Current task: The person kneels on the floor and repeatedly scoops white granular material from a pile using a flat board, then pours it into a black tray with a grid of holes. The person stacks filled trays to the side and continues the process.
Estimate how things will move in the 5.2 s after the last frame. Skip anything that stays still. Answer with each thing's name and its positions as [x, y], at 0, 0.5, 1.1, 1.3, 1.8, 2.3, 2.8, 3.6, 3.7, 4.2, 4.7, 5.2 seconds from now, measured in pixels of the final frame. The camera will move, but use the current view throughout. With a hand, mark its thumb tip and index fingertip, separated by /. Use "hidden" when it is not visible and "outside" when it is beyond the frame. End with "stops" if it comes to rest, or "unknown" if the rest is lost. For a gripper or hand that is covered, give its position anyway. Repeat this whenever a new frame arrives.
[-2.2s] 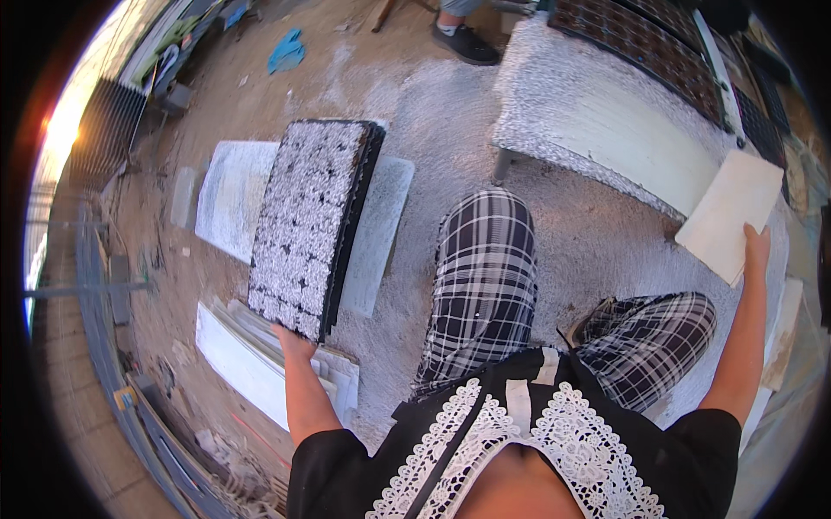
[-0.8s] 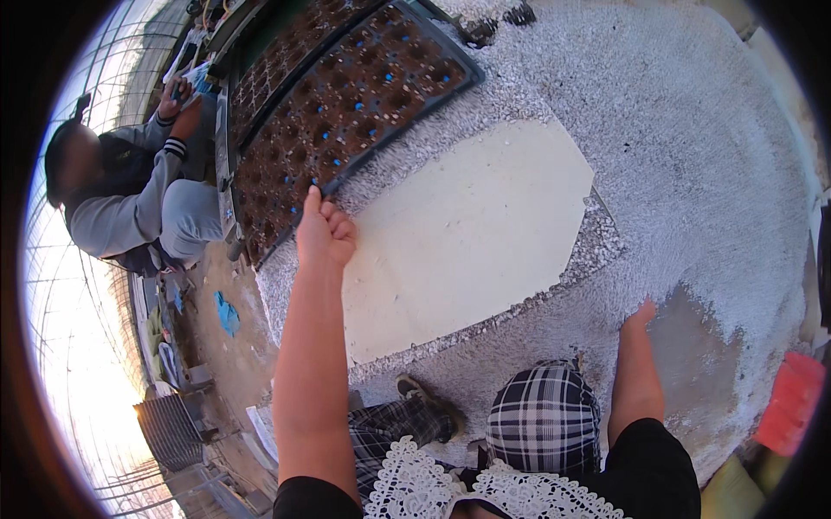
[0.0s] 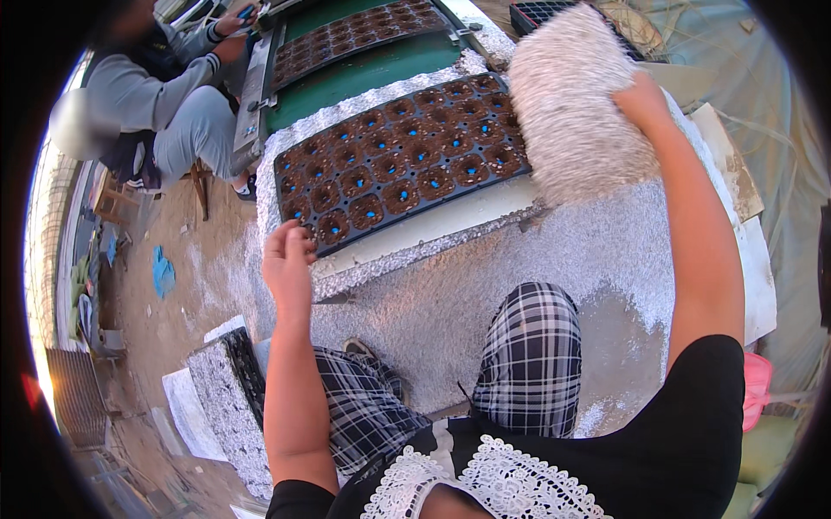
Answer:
flat white board: [578, 106] [571, 64] [299, 194] [283, 271] [352, 174] [629, 129] [559, 138] [221, 271] [218, 290] [348, 178] [669, 164] [614, 193]
black seedling tray: [400, 156] [414, 160] [415, 151] [407, 157] [428, 145] [422, 164] [403, 172] [219, 389] [227, 398] [252, 382] [242, 369] [221, 387]
left hand: [295, 231]/[297, 224] [301, 248]/[302, 242] [307, 246]/[316, 237] [302, 249]/[310, 239] [299, 234]/[303, 232] [295, 236]/[301, 234] [291, 195]/[297, 202] [232, 472]/[238, 472] [250, 486]/[255, 486] [263, 479]/[266, 468] [254, 459]/[254, 451] [211, 442]/[210, 437]
right hand: [609, 94]/[620, 83] [579, 57]/[583, 34] [277, 223]/[275, 218] [284, 302]/[271, 288] [359, 155]/[370, 148] [645, 115]/[646, 117] [584, 139]/[575, 141] [223, 258]/[229, 246] [216, 277]/[224, 267] [355, 159]/[351, 141] [677, 149]/[674, 138] [635, 199]/[635, 175]

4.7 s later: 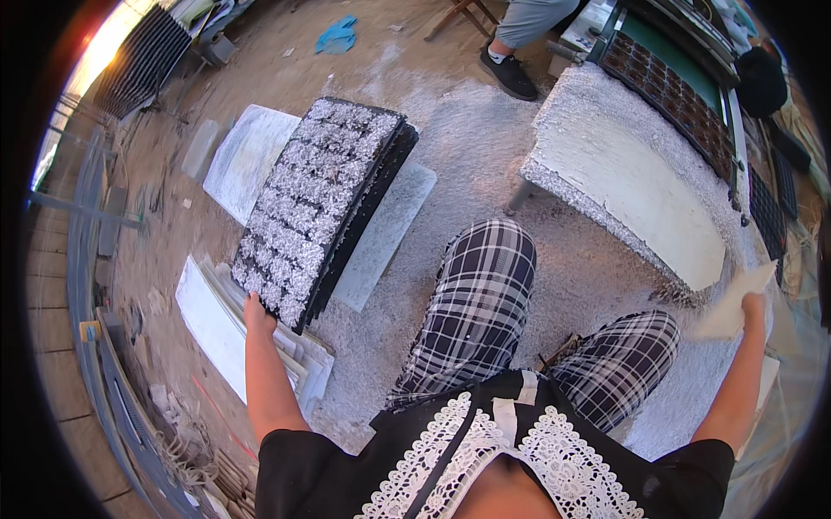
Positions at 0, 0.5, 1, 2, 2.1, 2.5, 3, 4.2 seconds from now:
flat white board: [735, 305] [708, 290] [712, 303] [723, 329] [718, 338] [690, 378] [671, 386] [652, 391]
black seedling tray: [312, 201] [296, 198] stops
left hand: [252, 291]/[257, 284] [241, 243]/[240, 238] [561, 118]/[535, 88] [203, 265]/[204, 259] [212, 280]/[213, 271] [216, 250]/[218, 241] [219, 263]/[217, 249] [285, 126]/[286, 150]
right hand: [747, 299]/[749, 292] [718, 303]/[725, 290] [715, 324]/[727, 312] [727, 341]/[733, 337] [721, 353]/[727, 350] [691, 389]/[694, 386] [672, 397]/[675, 393] [648, 402]/[654, 396]

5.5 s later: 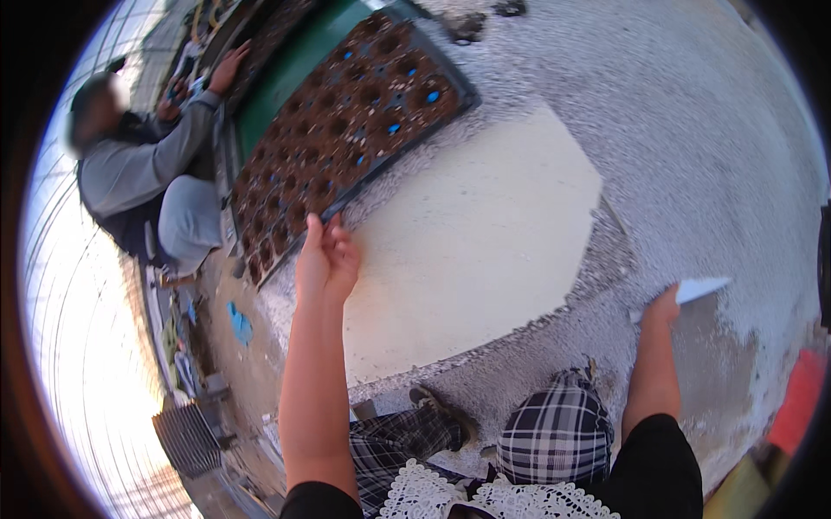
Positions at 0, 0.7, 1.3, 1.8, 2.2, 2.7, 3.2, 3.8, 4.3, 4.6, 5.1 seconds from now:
flat white board: [684, 295] [679, 145] [442, 80] [406, 54] [268, 292] [235, 338] [494, 160] [478, 171] [680, 125] [648, 98] [548, 25]
black seedling tray: [338, 136] [387, 222] [377, 217] [401, 220] [396, 209] [428, 175] [381, 224] [385, 225] [401, 214] [387, 219] [333, 282]
left hand: [306, 220]/[327, 218] [315, 356]/[319, 339] [309, 320]/[309, 308] [316, 343]/[313, 323] [317, 343]/[316, 322] [302, 336]/[313, 319] [312, 329]/[314, 312] [302, 329]/[310, 317] [288, 314]/[298, 300] [281, 280]/[292, 273] [258, 350]/[267, 347]
right hand: [674, 280]/[664, 297] [715, 199]/[707, 200] [468, 37]/outside [530, 113]/[520, 85] [277, 321]/[277, 310] [245, 350]/[243, 319] [535, 160]/[551, 144] [521, 176]/[539, 154] [725, 144]/[704, 144] [682, 129]/[659, 124] [604, 57]/[587, 47]

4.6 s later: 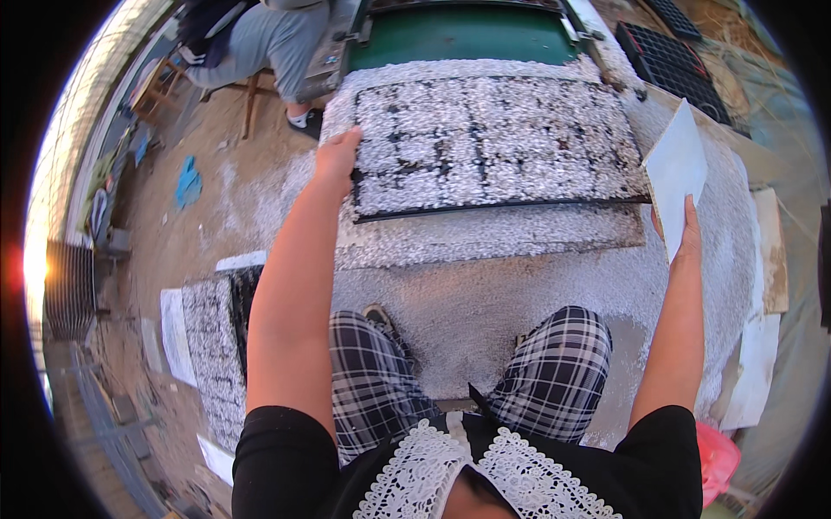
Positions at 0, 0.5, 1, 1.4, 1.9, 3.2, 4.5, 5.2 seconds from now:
flat white board: [675, 176] [674, 122] [246, 211] [307, 177] [589, 154] [688, 247] [422, 295] [416, 265]
black seedling tray: [493, 143] [449, 152] [225, 342] [275, 334] [257, 328] [221, 373] stops
left hand: [355, 130]/[358, 135] [302, 172]/[302, 178] [222, 428]/[227, 426] [261, 439]/[266, 427] [245, 422]/[251, 412] [256, 362]/[265, 353] [427, 278]/[414, 267] [398, 225]/[389, 213]
right hand: [686, 197]/[671, 193] [689, 145]/[676, 138] [251, 208]/[259, 189] [312, 169]/[324, 156] [615, 158]/[611, 147] [696, 265]/[713, 241] [594, 345]/[587, 329] [577, 353]/[570, 340]

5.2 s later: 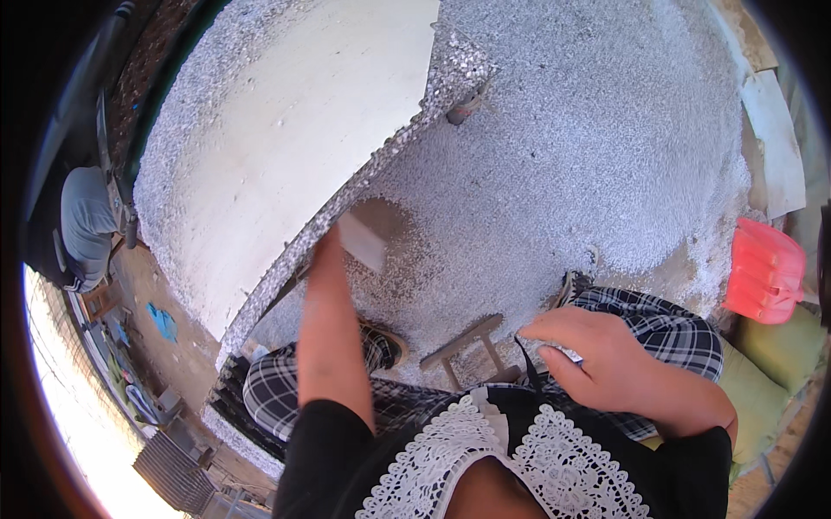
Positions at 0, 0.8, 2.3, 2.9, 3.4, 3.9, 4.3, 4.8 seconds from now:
flat white board: [360, 241] [401, 207] [563, 195] hidden [641, 292] [625, 180] [673, 175] [678, 184]
black seedling tray: [140, 78] [140, 78] [140, 78] [140, 78] [140, 78] [140, 78] [140, 78] [204, 44]
left hand: [318, 212]/[305, 204] [408, 192]/[403, 164] [540, 195]/[544, 185] [353, 366]/[392, 378] [296, 313]/[309, 332] [254, 242]/[275, 252] [197, 149]/[213, 135] [161, 141]/[178, 138]
right hand: [551, 351]/[536, 331] [539, 360]/[522, 343] [595, 287]/[596, 249] [771, 352]/[790, 316] [641, 293]/[642, 290] [610, 177]/[610, 174] [671, 193]/[673, 187] [673, 183]/[675, 179]

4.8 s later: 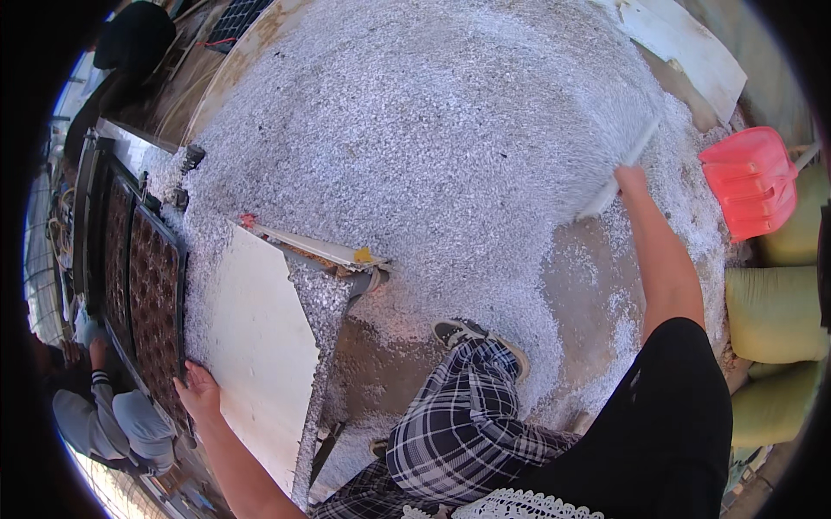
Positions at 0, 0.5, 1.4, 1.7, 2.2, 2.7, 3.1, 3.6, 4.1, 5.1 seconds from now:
flat white board: [621, 171] [529, 70] [485, 198] [439, 115] [186, 239] [141, 273] [188, 458] [196, 499] [206, 343] [247, 188]
black seedling tray: [158, 311] [165, 311] [231, 351] [242, 341] [235, 348] [230, 366] [214, 374] [222, 394] [225, 388] [218, 415]
left hand: [173, 376]/[185, 369] [179, 369]/[187, 370] [267, 453]/[279, 444] [237, 479]/[228, 472] [254, 464]/[246, 453] [265, 475]/[253, 462] [270, 482]/[256, 466] [258, 487]/[252, 473] [256, 476]/[251, 462] [236, 428]/[194, 402]
right hand: [615, 175]/[616, 167] [541, 99]/[540, 82] [496, 165]/[499, 164] [501, 126]/[493, 126] [152, 196]/[157, 145] [137, 279]/[128, 250] [210, 472]/[204, 462] [206, 507]/[191, 488] [193, 348]/[204, 309] [254, 173]/[278, 165]

